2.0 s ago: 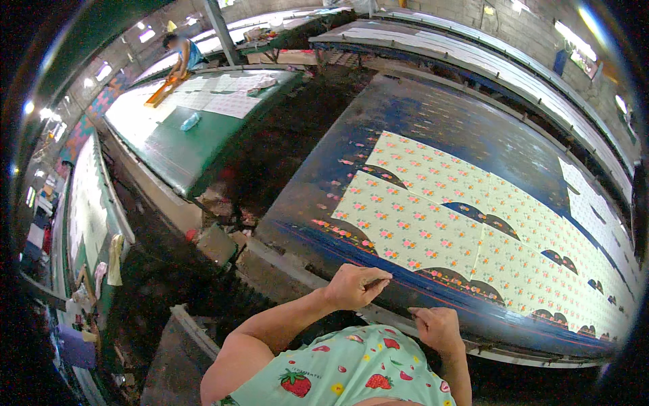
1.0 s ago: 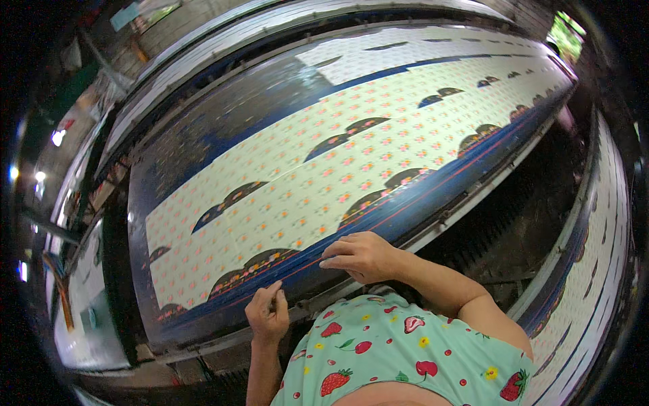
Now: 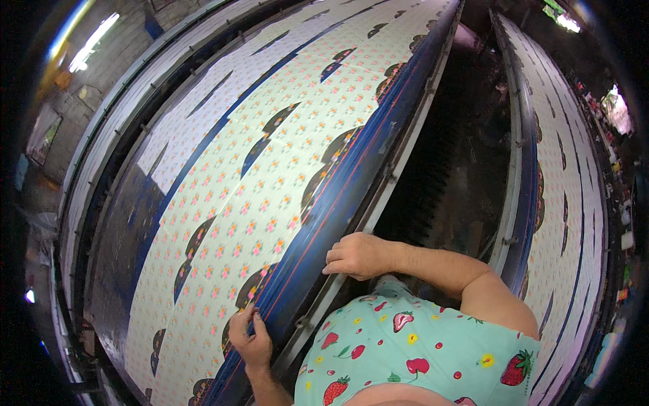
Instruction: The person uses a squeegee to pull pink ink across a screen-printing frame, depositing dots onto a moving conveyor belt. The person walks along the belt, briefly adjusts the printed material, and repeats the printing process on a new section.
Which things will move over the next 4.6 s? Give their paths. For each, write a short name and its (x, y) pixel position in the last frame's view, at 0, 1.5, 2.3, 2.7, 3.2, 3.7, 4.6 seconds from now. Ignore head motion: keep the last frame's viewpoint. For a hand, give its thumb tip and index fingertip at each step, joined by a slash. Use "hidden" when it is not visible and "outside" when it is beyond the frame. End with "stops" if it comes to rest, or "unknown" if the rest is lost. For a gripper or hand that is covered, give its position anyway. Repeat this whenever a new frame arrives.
left hand: (254, 316)/(252, 306) (426, 91)/(426, 82) (461, 55)/(456, 48) (467, 44)/(463, 41) (469, 43)/(467, 40) (484, 38)/(483, 38) (450, 12)/(449, 11)
right hand: (341, 273)/(327, 272) (446, 79)/(442, 74) (469, 47)/(465, 42) (468, 28)/(466, 23) (462, 26)/(457, 22) (472, 20)/(468, 15) (486, 23)/(485, 21)

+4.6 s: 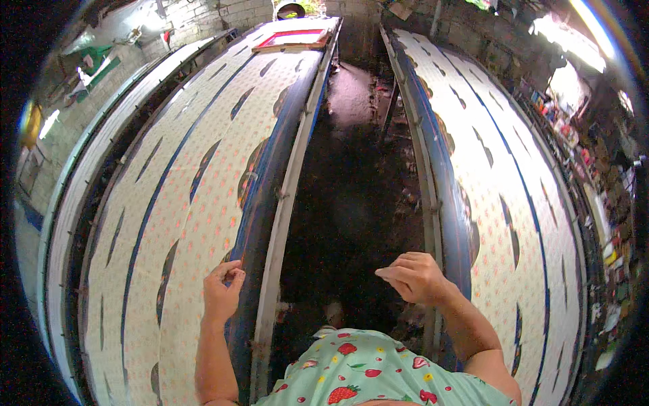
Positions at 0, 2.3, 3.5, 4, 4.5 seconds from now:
wooden squeegee: hidden (326, 24) (321, 36) (318, 37) (303, 40)
left hand: (243, 273)/(240, 263) (311, 47)/(309, 47) (293, 55)/(287, 59) (293, 52)/(288, 56) (294, 47)/(289, 54)
right hand: (388, 278)/(380, 273) (345, 33)/(342, 32) (328, 38)/(323, 37) (321, 35)/(317, 35) (305, 35)/(303, 37)

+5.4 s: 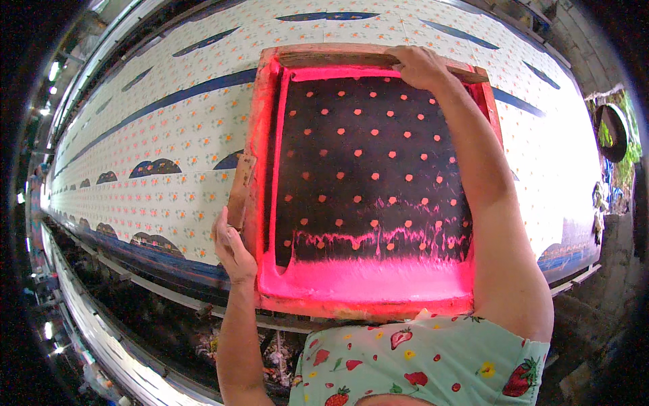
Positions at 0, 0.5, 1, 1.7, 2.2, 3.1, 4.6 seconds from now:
pink-stained wooden screen-printing frame: (370, 173) (374, 233) (368, 262) (400, 201) (467, 221) (569, 256) (609, 218)
wooden squeegee: (385, 62) (388, 130) (390, 254) (365, 271) (385, 277) stops
left hand: (229, 228)/(225, 208) (231, 209)/(227, 194) (236, 196)/(232, 179) (233, 190)/(221, 191) (232, 194)/(225, 188) (263, 183)/(257, 173) (550, 199)/(536, 196)
right hand: (399, 66)/(386, 52) (404, 141)/(392, 129) (399, 283)/(387, 270) (451, 289)/(456, 269) (500, 238)/(499, 219) (575, 232)/(565, 205) (608, 234)/(602, 215)

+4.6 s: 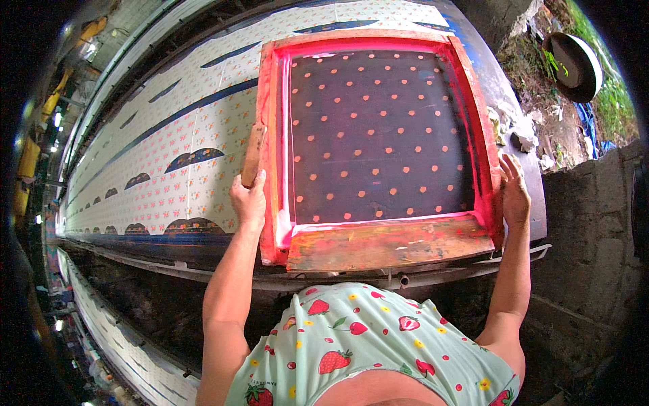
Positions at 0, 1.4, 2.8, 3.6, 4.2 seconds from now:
pink-stained wooden screen-printing frame: (377, 145) (363, 145) (358, 135) stops
wooden squeegee: (390, 245) (415, 219) (326, 139) (323, 141) (406, 153)
left hand: (262, 170)/(256, 173) (256, 139)/(256, 145) (237, 138)/(239, 151) (235, 134)/(238, 146) (245, 121)/(251, 131)
right hand: (520, 176)/(508, 155) (404, 233)/(387, 221) (317, 119)/(298, 124) (320, 120)/(295, 126) (397, 141)/(379, 146)

